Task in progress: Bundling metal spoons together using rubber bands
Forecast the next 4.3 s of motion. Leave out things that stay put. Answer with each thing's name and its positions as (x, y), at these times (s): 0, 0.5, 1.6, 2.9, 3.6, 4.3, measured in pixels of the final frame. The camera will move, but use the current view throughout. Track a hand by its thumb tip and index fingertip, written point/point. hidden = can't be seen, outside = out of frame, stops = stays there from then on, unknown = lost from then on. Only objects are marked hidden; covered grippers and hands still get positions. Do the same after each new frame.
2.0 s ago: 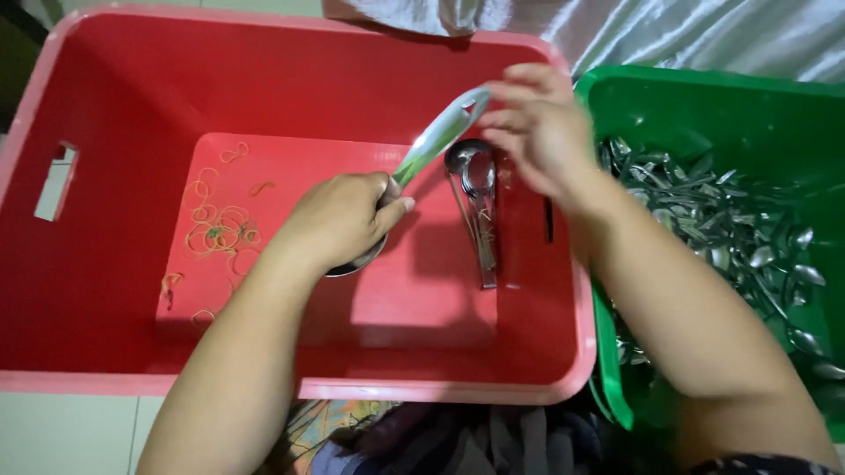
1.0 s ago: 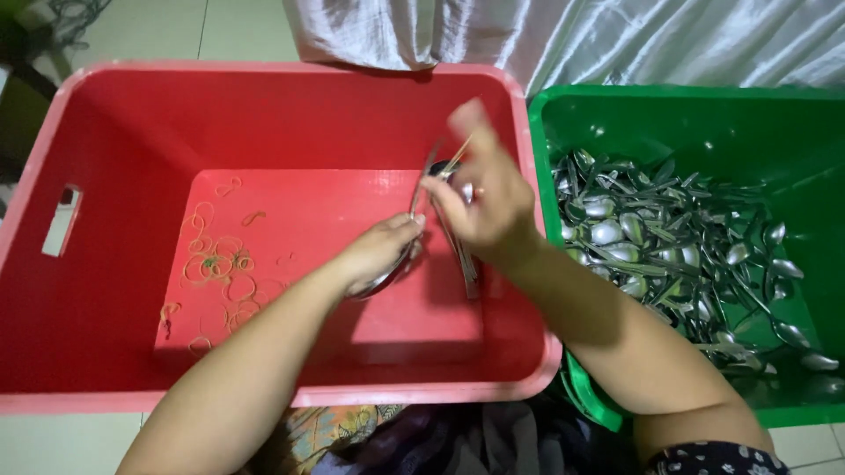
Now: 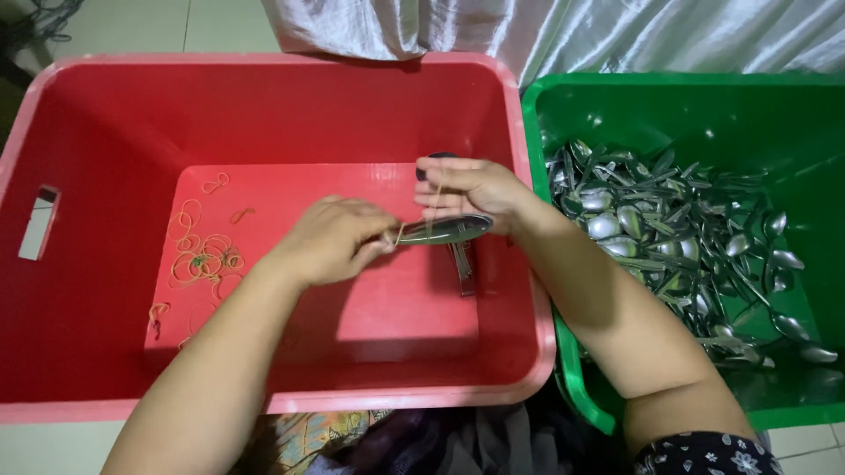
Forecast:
large metal serving spoons: (403, 235) (389, 241) (342, 230) (473, 205) (547, 207) (547, 207)
left hand: (384, 249)/(392, 233) (378, 262)/(381, 253) (370, 241)/(374, 225) (373, 230)/(376, 191) (499, 192)/(506, 166) (533, 239)/(539, 214)
right hand: (431, 167)/(424, 159) (415, 206)/(410, 179) (407, 254)/(404, 239) (437, 225)/(441, 231) (575, 263)/(564, 252) (583, 265)/(571, 248)

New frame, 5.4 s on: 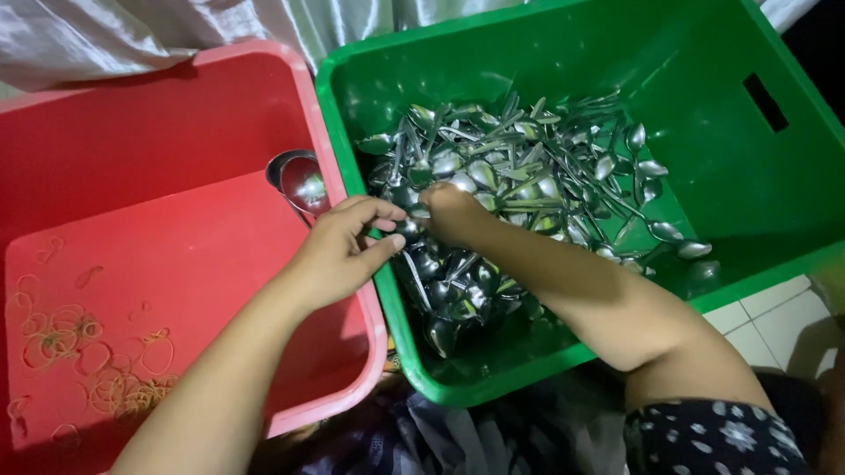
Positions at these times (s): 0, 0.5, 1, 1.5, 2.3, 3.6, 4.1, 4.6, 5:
stack of metal spoons: (420, 214) (455, 146) (446, 156) (406, 198) (427, 173) hidden hidden (454, 169) (467, 196)
right hand: (420, 224)/(427, 214) (424, 167)/(443, 141) (423, 175)/(440, 158) (424, 209)/(411, 194) (437, 184)/(421, 169) (441, 155)/(418, 137) (432, 152)/(421, 150) (466, 173)/(450, 161) (481, 226)/(480, 202)

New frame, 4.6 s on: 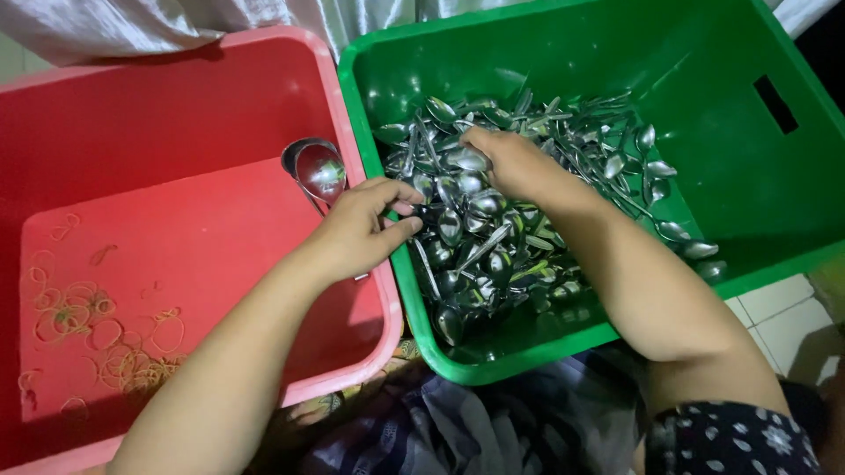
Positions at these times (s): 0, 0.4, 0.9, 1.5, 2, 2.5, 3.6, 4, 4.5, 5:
stack of metal spoons: (470, 158) (479, 189) (461, 164) (392, 223) (390, 229) (395, 231) stops
small handful of metal spoons: hidden hidden hidden hidden hidden hidden (478, 149) (565, 97) (480, 178) (500, 116)
left hand: (411, 227)/(415, 205) (408, 229)/(413, 207) (417, 213)/(408, 166) (373, 162)/(369, 169) (378, 156)/(378, 170) (390, 164)/(385, 173) (391, 171)/(394, 175) stops
right hand: (482, 163)/(467, 150) (493, 218)/(492, 195) (475, 181)/(469, 167) (407, 225)/(387, 190) (429, 221)/(428, 222) (424, 215)/(430, 220) (482, 158)/(480, 152) (555, 83)/(556, 58) (486, 208)/(487, 194) (502, 107)/(496, 102)

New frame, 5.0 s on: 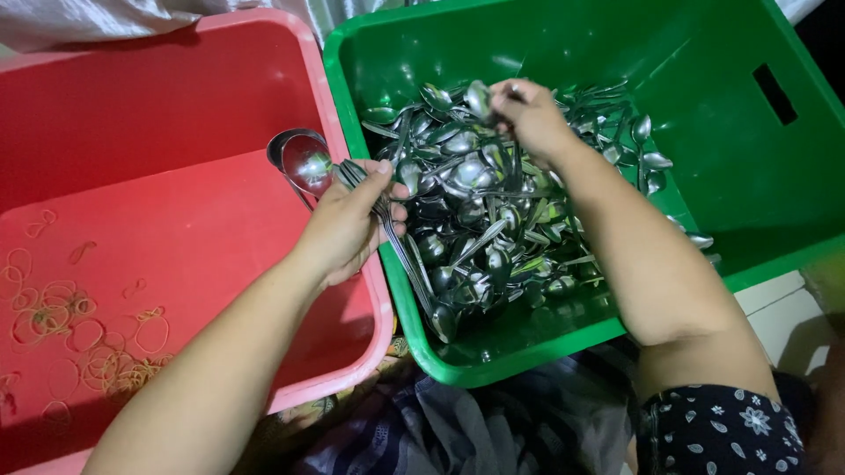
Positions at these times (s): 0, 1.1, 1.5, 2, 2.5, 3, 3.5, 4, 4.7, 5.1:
stack of metal spoons: (389, 230) (388, 230) (390, 230) (389, 231) (377, 228) (391, 240) (396, 244) (388, 252) (385, 226) (384, 222)
small handful of metal spoons: (495, 108) (469, 168) (487, 123) (465, 185) (455, 166) (391, 189) (392, 185) hidden hidden hidden
small handful of metal spoons: hidden hidden hidden hidden hidden hidden hidden (469, 178) (451, 191) (454, 184)
left hand: (384, 161)/(383, 169) (383, 162)/(383, 169) (383, 166)/(384, 169) (384, 161)/(385, 169) (336, 145)/(372, 172) (337, 156)/(390, 193) (358, 166)/(387, 178) (345, 157)/(365, 170) (356, 132)/(366, 152) (367, 136)/(372, 156)
right hand: (497, 99)/(491, 93) (478, 175)/(469, 169) (486, 142)/(475, 121) (470, 208)/(474, 193) (442, 139)/(441, 128) (385, 187)/(397, 189) (386, 189)/(397, 183) (469, 207)/(447, 175) (480, 228)/(459, 196) (459, 196)/(450, 193)

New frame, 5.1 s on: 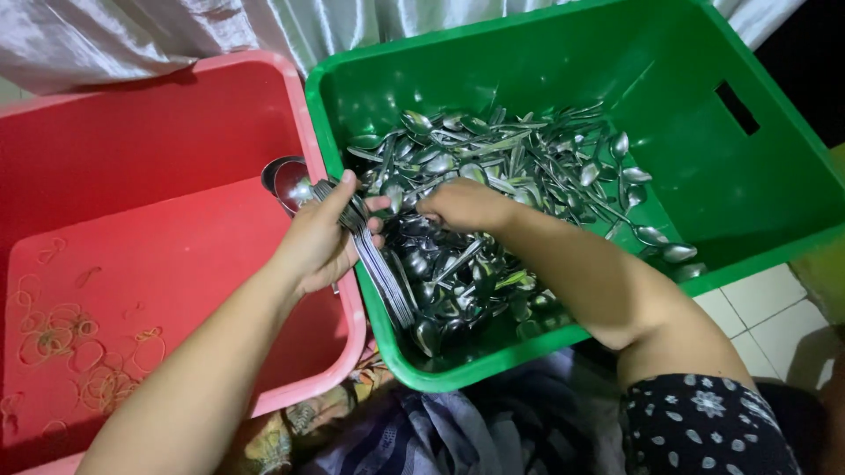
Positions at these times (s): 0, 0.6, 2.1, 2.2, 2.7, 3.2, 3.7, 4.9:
stack of metal spoons: (367, 247) (371, 254) (373, 254) (372, 254) (370, 252) (372, 254) (371, 254) (383, 253)
small handful of metal spoons: (442, 210) (445, 199) (454, 160) (483, 139) (476, 186) (505, 132) (461, 174) (381, 195)
left hand: (348, 170)/(355, 187) (351, 177)/(361, 192) (355, 181)/(369, 198) (352, 184)/(368, 196) (351, 184)/(367, 195) (354, 186)/(374, 195) (355, 180)/(367, 194) (335, 182)/(383, 191)
right hand: (446, 220)/(436, 218) (460, 205)/(445, 192) (440, 144)/(445, 140) (471, 111)/(474, 103) (497, 199)/(479, 185) (487, 119)/(486, 116) (458, 201)/(470, 177) (356, 199)/(369, 189)

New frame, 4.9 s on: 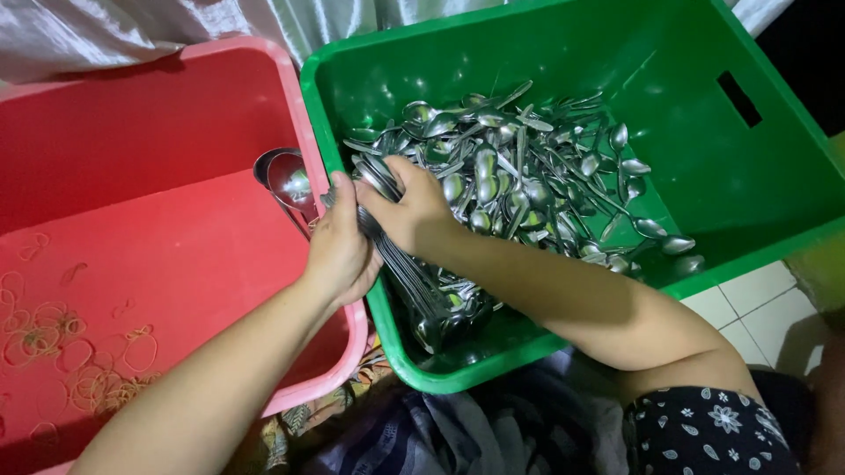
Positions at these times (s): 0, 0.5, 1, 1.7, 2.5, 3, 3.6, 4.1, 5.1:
small handful of metal spoons: hidden hidden hidden (402, 197) (445, 105) (460, 127) (476, 149) (448, 182) (438, 221)
left hand: (334, 174)/(384, 183) (357, 175)/(377, 169) (363, 182)/(363, 170) (344, 166)/(365, 174) (362, 182)/(371, 173) (365, 176)/(376, 176) (361, 175)/(372, 174) (362, 177)/(375, 175) (371, 184)/(374, 178)
right hand: (357, 192)/(370, 180) (361, 202)/(361, 120) (445, 151)/(425, 129) (414, 180)/(395, 180) (438, 110)/(439, 97) (403, 208)/(397, 206) (466, 179)/(468, 133) (463, 183)/(440, 182) (461, 235)/(450, 231)

